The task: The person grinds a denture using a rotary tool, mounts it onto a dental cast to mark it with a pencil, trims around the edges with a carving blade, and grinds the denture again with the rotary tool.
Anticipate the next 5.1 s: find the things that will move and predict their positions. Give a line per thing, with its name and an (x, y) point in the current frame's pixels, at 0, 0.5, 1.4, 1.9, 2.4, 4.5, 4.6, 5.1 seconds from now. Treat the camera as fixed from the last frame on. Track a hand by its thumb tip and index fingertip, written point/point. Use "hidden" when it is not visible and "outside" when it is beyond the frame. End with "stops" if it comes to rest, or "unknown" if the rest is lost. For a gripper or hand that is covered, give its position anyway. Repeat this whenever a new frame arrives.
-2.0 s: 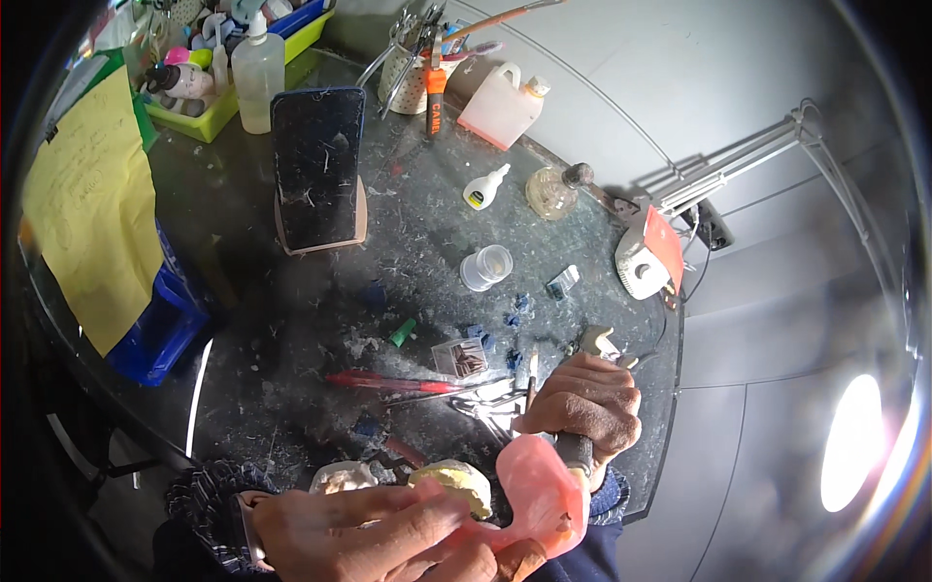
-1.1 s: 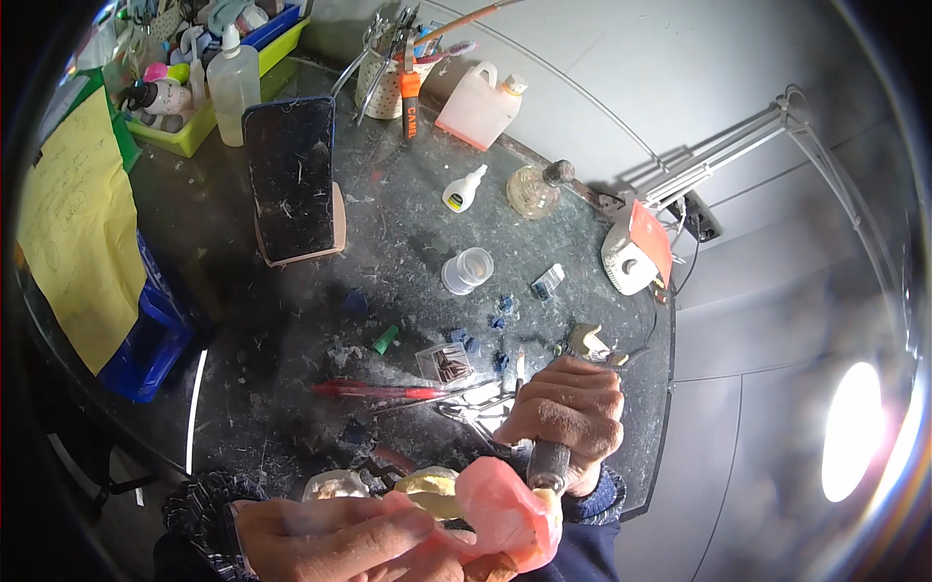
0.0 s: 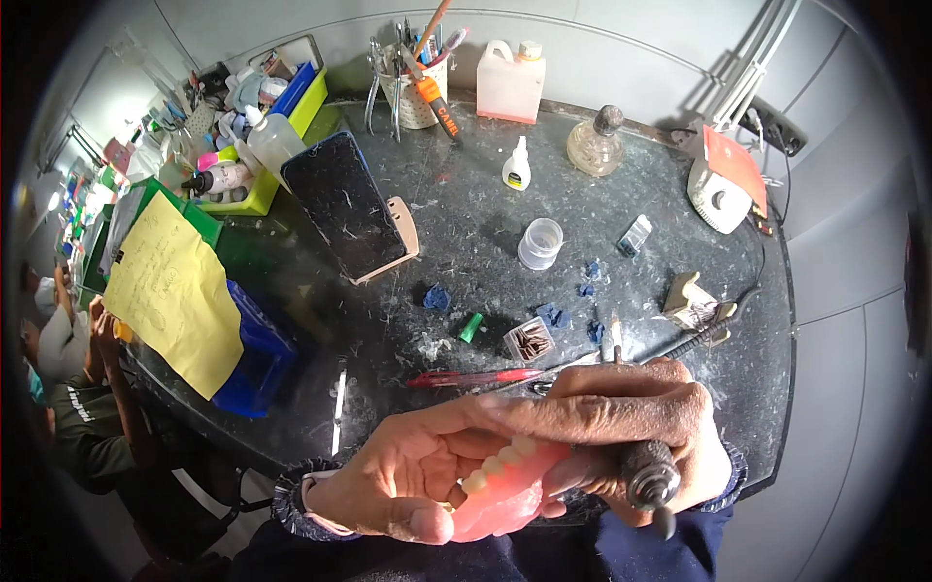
pink upper denture: (507, 490) (489, 459) (452, 418) (450, 422) (450, 414) (525, 491) (493, 475) (479, 463)
gray rotary tool handpiece: (648, 471) (627, 464) (613, 431) (596, 435) (592, 426) (597, 523) (562, 516) (560, 486)
plaster dental casts on a metal articulator: (456, 488) (456, 488) (456, 488) (456, 488) (456, 488) (480, 459) stops
left hand: (425, 518)/(518, 405) (400, 492)/(465, 465) (403, 506)/(452, 397) (416, 489)/(432, 404) (433, 476)/(437, 383) (507, 484)/(477, 423) (500, 502)/(492, 424) (465, 470)/(498, 443)
right hand: (563, 495)/(504, 390) (509, 517)/(633, 447) (544, 418)/(594, 411) (509, 452)/(579, 413) (512, 435)/(581, 410) (547, 488)/(554, 451) (516, 480)/(522, 437) (501, 489)/(500, 427)

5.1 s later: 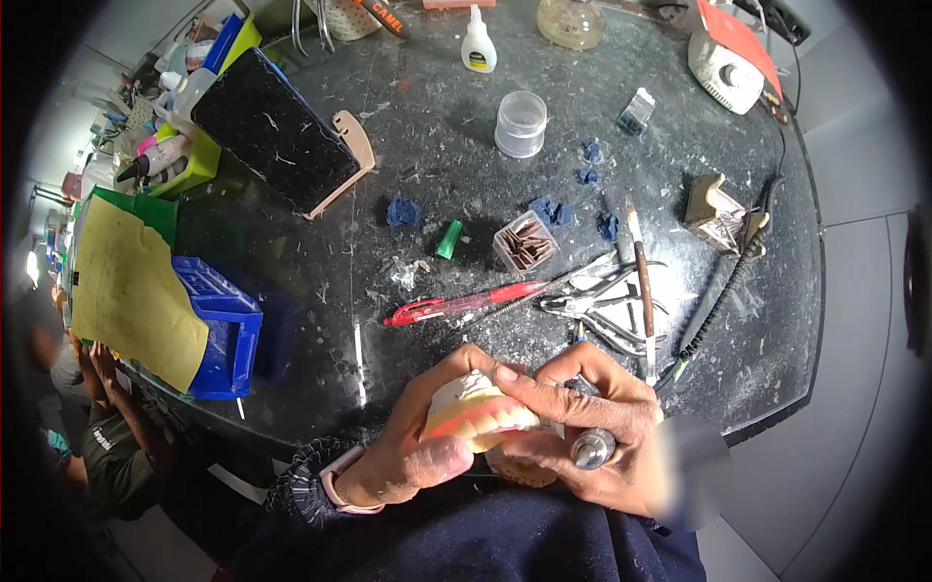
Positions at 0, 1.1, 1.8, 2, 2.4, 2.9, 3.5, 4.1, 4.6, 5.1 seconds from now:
pink upper denture: (481, 422) (474, 437) (484, 449) (483, 452) (478, 458) (537, 535) (575, 580) (535, 533) (504, 477) (498, 476)
gray rotary tool handpiece: (590, 441) (578, 406) (589, 416) (589, 422) (583, 429) (648, 477) (657, 550) (650, 490) (610, 449) (597, 448)
plaster dental casts on a metal articulator: (481, 407) (470, 416) (481, 425) (480, 428) (476, 432) (525, 498) (550, 563) (523, 498) (497, 450) (495, 448)
left hand: (457, 442)/(505, 387) (473, 451)/(490, 359) (493, 464)/(501, 378) (472, 474)/(512, 426) (462, 475)/(499, 468) (534, 551)/(533, 418) outside/(583, 505) (529, 557)/(556, 469) (511, 509)/(533, 414) (498, 504)/(538, 399)
right hand: (516, 449)/(502, 371) (513, 471)/(476, 382) (550, 474)/(494, 388) (519, 476)/(487, 395) (508, 473)/(484, 395) (606, 577)/(532, 453) outside/(553, 558) (593, 575)/(538, 457) (546, 494)/(505, 408) (532, 512)/(502, 416)

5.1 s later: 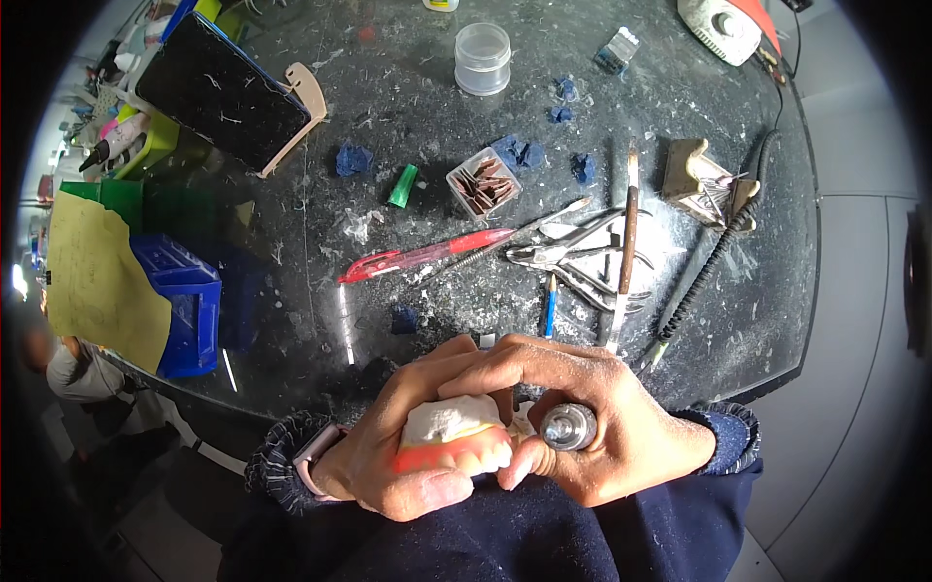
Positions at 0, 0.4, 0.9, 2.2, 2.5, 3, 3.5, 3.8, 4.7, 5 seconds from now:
pink upper denture: (456, 454) (456, 457) (460, 461) (464, 446) (469, 449) (594, 519) (596, 530) (513, 537) (441, 467) (430, 476)
gray rotary tool handpiece: (568, 426) (567, 424) (571, 426) (575, 433) (581, 430) (680, 512) (659, 552) (659, 495) (551, 456) (544, 465)
plaster dental casts on a metal articulator: (451, 422) (453, 425) (456, 429) (458, 413) (461, 414) (549, 503) (554, 519) (496, 491) (433, 438) (421, 445)
left hand: (458, 485)/(505, 363) (455, 484)/(506, 364) (455, 492)/(511, 385) (451, 483)/(509, 422) (456, 487)/(521, 428) (569, 536)/(549, 434) (566, 545)/(537, 452) (506, 547)/(516, 459) (451, 492)/(482, 455) (434, 502)/(484, 445)
right hand: (493, 497)/(457, 386) (494, 500)/(457, 392) (496, 499)/(461, 393) (492, 465)/(463, 370) (507, 476)/(475, 372) (604, 556)/(559, 459) (588, 557)/(545, 474) (573, 548)/(509, 455) (480, 474)/(436, 407) (471, 490)/(422, 407)

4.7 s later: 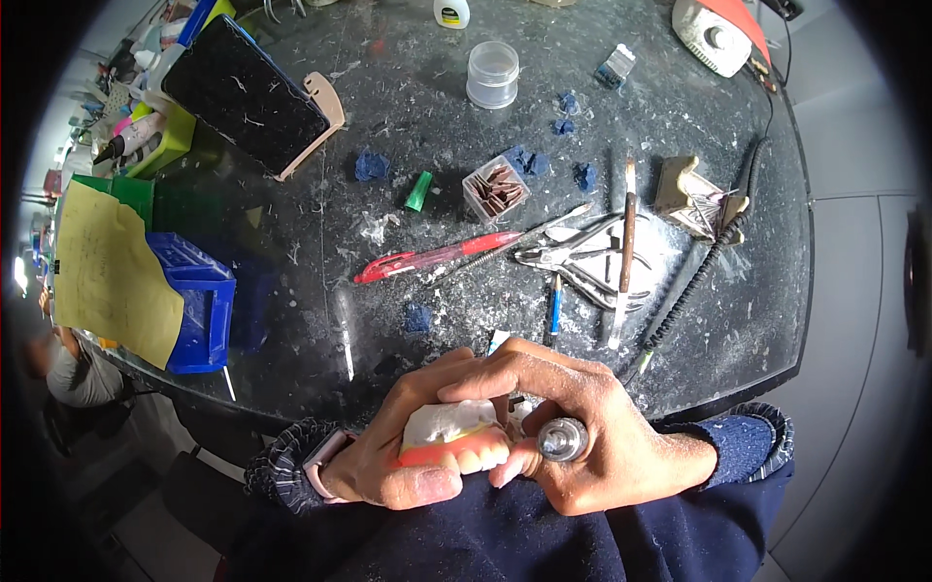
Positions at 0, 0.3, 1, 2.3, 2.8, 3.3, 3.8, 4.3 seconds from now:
pink upper denture: (457, 453) (447, 462) (499, 569) (450, 427) (438, 394) (443, 343) stops
gray rotary tool handpiece: (562, 439) (555, 448) (595, 544) (569, 397) (565, 377) (576, 324) (581, 319) (585, 322)
plaster dental casts on a metal articulator: (450, 425) (438, 431) (485, 542) (455, 399) (475, 417) (479, 383) (482, 378) (483, 376)
left hand: (469, 474)/(495, 443) (452, 485)/(497, 432) (510, 572)/(517, 476) (484, 447)/(468, 353) (470, 401)/(463, 333) (471, 353)/(465, 283) (452, 356)/(475, 314) (465, 339)/(478, 297)
right hand: (494, 461)/(454, 394) (486, 476)/(441, 393) (542, 567)/(494, 521) (504, 450)/(465, 359) (496, 422)/(469, 338) (505, 348)/(477, 298) (511, 344)/(480, 293) (508, 353)/(487, 296)

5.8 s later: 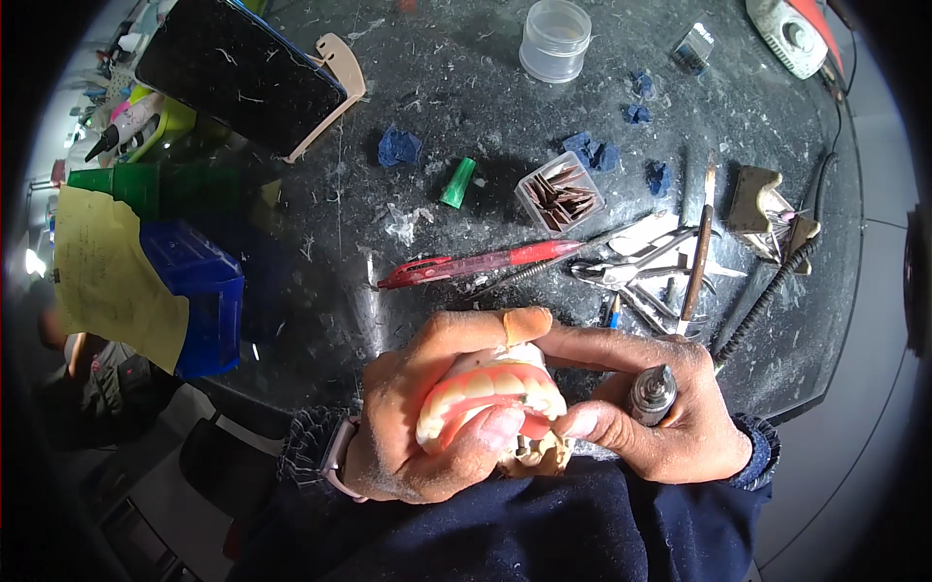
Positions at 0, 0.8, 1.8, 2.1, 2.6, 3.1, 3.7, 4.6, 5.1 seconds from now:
pink upper denture: (488, 402) (495, 404) (529, 278) (533, 276) (514, 287) (527, 315) (521, 327) (536, 349) (486, 331)
gray rotary tool handpiece: (652, 394) (644, 391) (652, 310) (660, 310) (668, 323) (669, 317) (673, 313) (696, 347) hidden
plaster dental casts on a metal articulator: (527, 439) (508, 440) (541, 436) (545, 433) (526, 433) (522, 456) (514, 456) (534, 436) (508, 428)
left hand: (510, 406)/(530, 356) (370, 473)/(533, 347) (414, 265)/(566, 285) (422, 259)/(570, 284) (533, 375)/(556, 285) (537, 410)/(552, 252) (538, 417)/(550, 275) (452, 428)/(567, 308) (433, 402)/(510, 279)
right hand: (561, 430)/(534, 327) (560, 440)/(534, 333) (590, 311)/(555, 281) (607, 300)/(552, 272) (596, 337)/(567, 272) (596, 368)/(572, 321) (598, 370)/(564, 299) (608, 380)/(582, 283) unknown

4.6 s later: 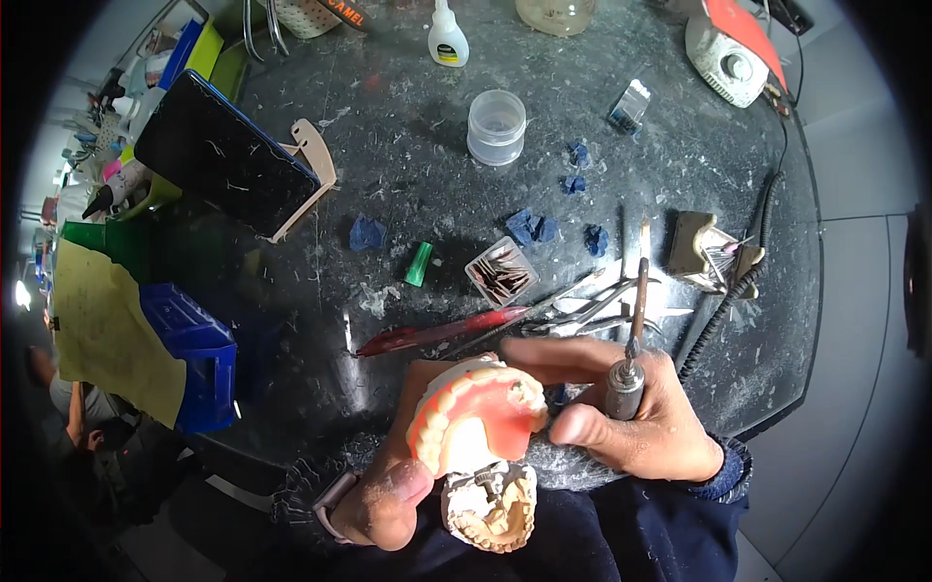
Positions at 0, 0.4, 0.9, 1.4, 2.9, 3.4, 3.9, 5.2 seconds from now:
pink upper denture: (478, 407) (433, 397) (400, 361) (373, 346) (286, 407) (278, 399) (287, 406) (303, 404)
gray rotary tool handpiece: (623, 390) (863, 360) hidden hidden hidden hidden hidden hidden
plaster dental casts on a metal articulator: (484, 477) (460, 472) (448, 448) (429, 453) (347, 457) (342, 452) (366, 460) (336, 481)
small white glue bottle: (447, 36) (447, 36) (447, 36) (447, 36) (459, 118) (495, 136) (470, 136) (470, 136)
wooden-handled carving knife: (639, 303) (639, 303) (639, 303) (639, 303) (639, 303) (639, 303) (639, 303) (726, 299)
left hand: (412, 474)/(505, 369) (390, 454)/(455, 348) (326, 415)/(395, 317) (294, 393)/(378, 308) (208, 419)/(278, 333) (187, 439)/(279, 333) (188, 406)/(288, 332) (224, 461)/(346, 334)

